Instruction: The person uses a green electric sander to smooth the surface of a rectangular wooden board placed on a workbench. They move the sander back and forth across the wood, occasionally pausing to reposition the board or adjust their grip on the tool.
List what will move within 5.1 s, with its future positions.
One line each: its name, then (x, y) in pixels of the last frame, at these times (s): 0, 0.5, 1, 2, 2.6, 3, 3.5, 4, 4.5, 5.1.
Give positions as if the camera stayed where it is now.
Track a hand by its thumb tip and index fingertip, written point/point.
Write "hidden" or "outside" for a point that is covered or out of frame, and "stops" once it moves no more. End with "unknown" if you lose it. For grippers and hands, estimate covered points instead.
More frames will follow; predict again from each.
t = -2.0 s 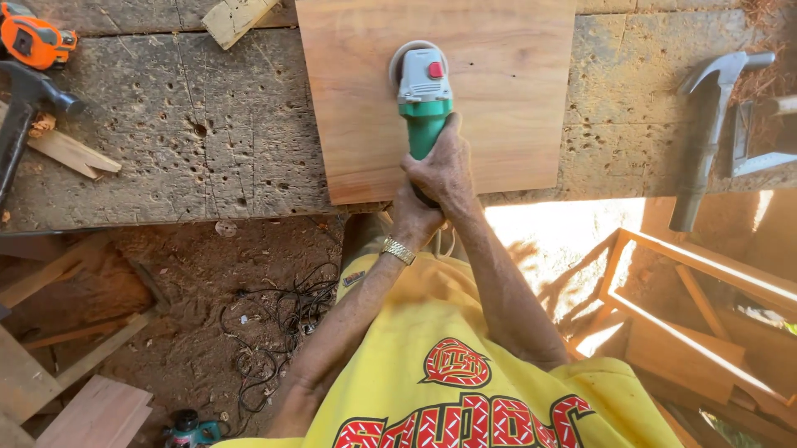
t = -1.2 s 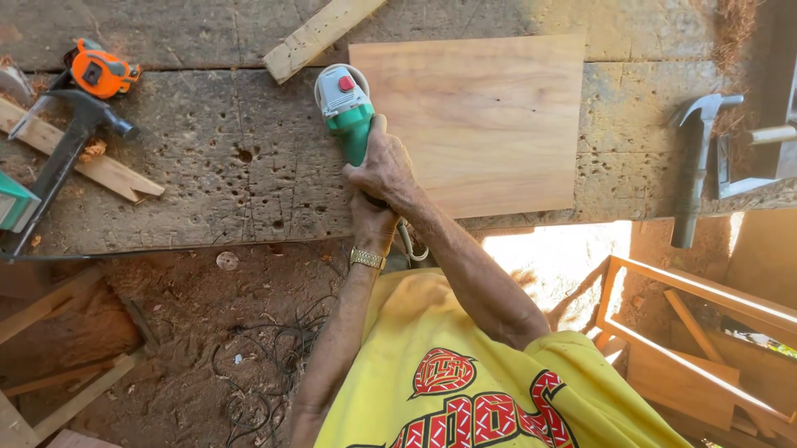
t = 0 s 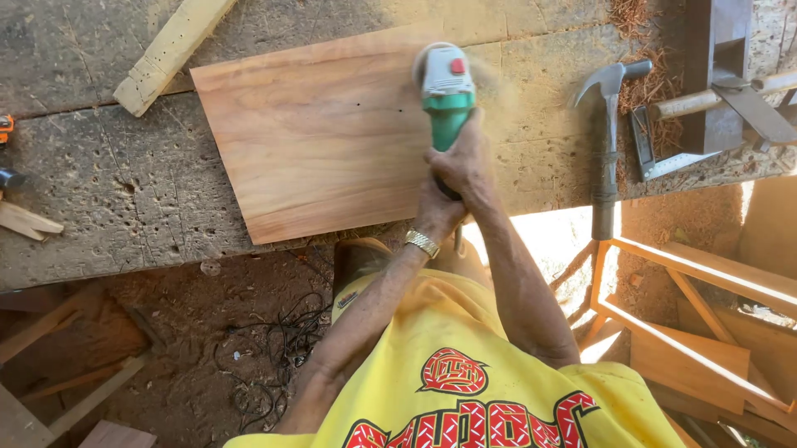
green electric sander: (448, 102) (472, 86) (345, 109) (302, 112) (390, 96) (454, 88) (370, 102) (278, 121) (222, 135) (408, 110)
left hand: (490, 190)/(465, 173) (501, 187)/(464, 163) (404, 192)/(371, 170) (367, 193)/(345, 172) (447, 185)/(416, 158) (491, 181)/(462, 153) (421, 196)/(387, 169) (345, 201)/(322, 184) (311, 204)/(293, 192) (455, 199)/(426, 176)
right hand: (428, 151)/(461, 117) (449, 132)/(486, 102) (337, 156)/(363, 120) (302, 164)/(327, 130) (381, 148)/(411, 113) (433, 138)/(467, 104) (359, 153)/(388, 118) (277, 171)/(301, 137) (238, 187)/(253, 146) (397, 158)/(428, 124)

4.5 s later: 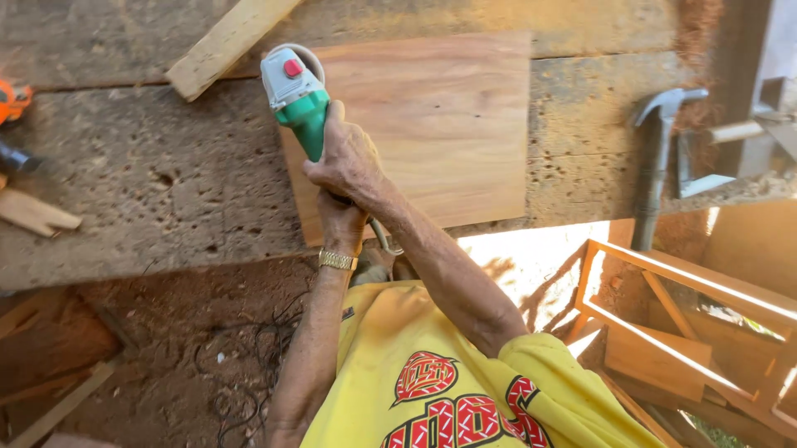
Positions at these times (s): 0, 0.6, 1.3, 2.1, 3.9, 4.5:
green electric sander: (303, 108) (485, 93) (564, 88) (546, 332) hidden (483, 258)
rectangular wooden board: (411, 139) (411, 139) (411, 139) (444, 98) (347, 127) (380, 144)
left hand: (381, 183)/(359, 171) (524, 183)/(491, 161) (575, 196)/(551, 165) (421, 84)/(379, 31) (356, 211)/(336, 214) (440, 340)/(430, 293)
right hand: (315, 161)/(335, 120) (470, 140)/(504, 109) (536, 135)/(575, 107) (520, 328)/(528, 327) unknown

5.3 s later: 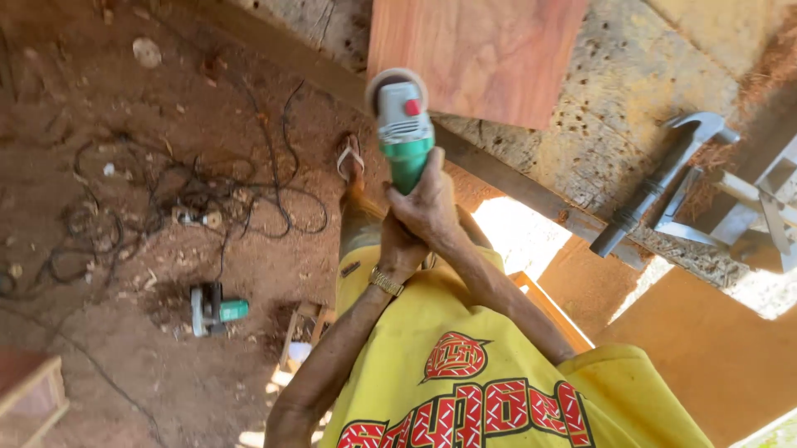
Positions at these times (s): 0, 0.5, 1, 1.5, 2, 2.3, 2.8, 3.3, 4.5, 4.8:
green electric sander: (406, 144) (398, 119) (464, 133) (554, 141) (478, 128) (399, 113) (509, 126) (495, 119) (560, 124) (491, 112)
left hand: (450, 214)/(426, 180) (427, 198)/(426, 178) (474, 206)/(476, 191) (558, 233)/(532, 189) (499, 214)/(479, 179) (486, 211)/(469, 179) (528, 216)/(505, 184) (514, 202)/(500, 173) (569, 220)/(539, 178) (511, 199)/(490, 167)
right hand: (388, 184)/(422, 159) (387, 162)/(422, 137) (449, 172)/(482, 149) (518, 172)/(557, 157) (455, 162)/(492, 142) (399, 158)/(429, 131) (483, 164)/(518, 145) (470, 153)/(505, 134) (526, 156)/(564, 140) (472, 145)/(508, 124)

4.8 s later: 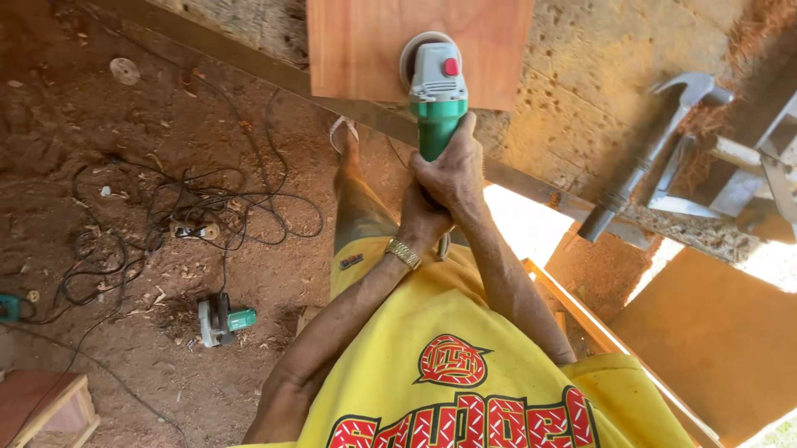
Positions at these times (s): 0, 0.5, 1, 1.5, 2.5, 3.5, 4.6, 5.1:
green electric sander: (438, 108) (343, 84) (459, 86) (502, 94) (361, 54) (477, 68) (485, 53) (485, 70)
left hand: (470, 197)/(447, 165) (392, 169)/(377, 144) (492, 183)/(471, 156) (517, 196)/(493, 154) (399, 149)/(391, 129) (495, 170)/(469, 137) (503, 156)/(481, 127) (487, 145)/(483, 128)
right hand: (420, 146)/(455, 120) (338, 134)/(368, 103) (439, 134)/(476, 109) (470, 132)/(508, 113) (348, 110)/(382, 75) (450, 108)/(488, 91) (459, 102)/(498, 81) (461, 114)/(499, 96)

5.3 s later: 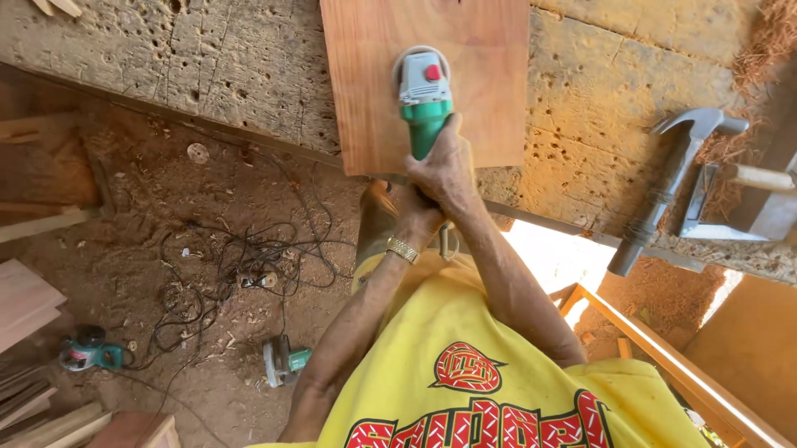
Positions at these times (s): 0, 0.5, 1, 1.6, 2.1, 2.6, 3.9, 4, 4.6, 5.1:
green electric sander: (426, 108) (333, 101) (456, 100) (538, 91) (376, 86) (431, 78) (385, 66) (372, 58) (500, 70) (499, 63)
left hand: (460, 189)/(447, 165) (395, 183)/(375, 160) (467, 168)/(471, 155) (554, 187)/(527, 158) (435, 167)/(420, 145) (469, 165)/(461, 149) (418, 143)/(415, 129) (424, 146)/(409, 128) (531, 164)/(509, 139) (534, 158)/(508, 126)
right hand: (413, 153)/(444, 130) (338, 154)/(361, 117) (449, 147)/(480, 118) (507, 133)/(545, 112) (371, 134)/(397, 96) (419, 125)/(453, 96) (380, 116)/(408, 82) (374, 113)/(401, 76) (479, 117)/(517, 91) (476, 111)/(515, 86)

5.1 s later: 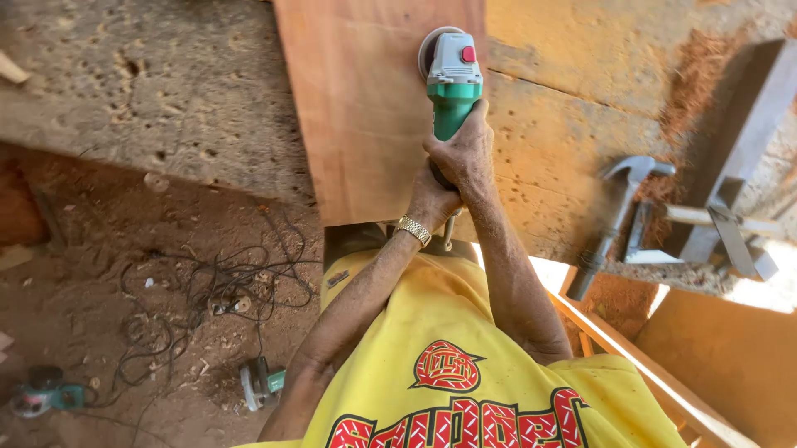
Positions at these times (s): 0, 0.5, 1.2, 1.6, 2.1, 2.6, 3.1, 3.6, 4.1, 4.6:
green electric sander: (453, 91) (320, 68) (451, 81) (506, 84) (328, 69) (384, 64) (491, 66) (466, 56) (305, 21) (487, 27)
left hand: (485, 182)/(463, 150) (356, 137)/(364, 127) (485, 175)/(469, 148) (523, 180)/(508, 154) (394, 158)/(371, 134) (435, 161)/(420, 141) (523, 168)/(500, 138) (498, 159)/(477, 126) (350, 111)/(360, 95) (519, 134)/(499, 104)
right hand: (431, 134)/(468, 113) (327, 121)/(350, 80) (433, 129)/(469, 102) (474, 126)/(514, 105) (326, 120)/(354, 86) (377, 119)/(409, 85) (465, 117)/(506, 90) (442, 108)/(483, 77) (312, 86)/(337, 35) (460, 85)/(500, 52)

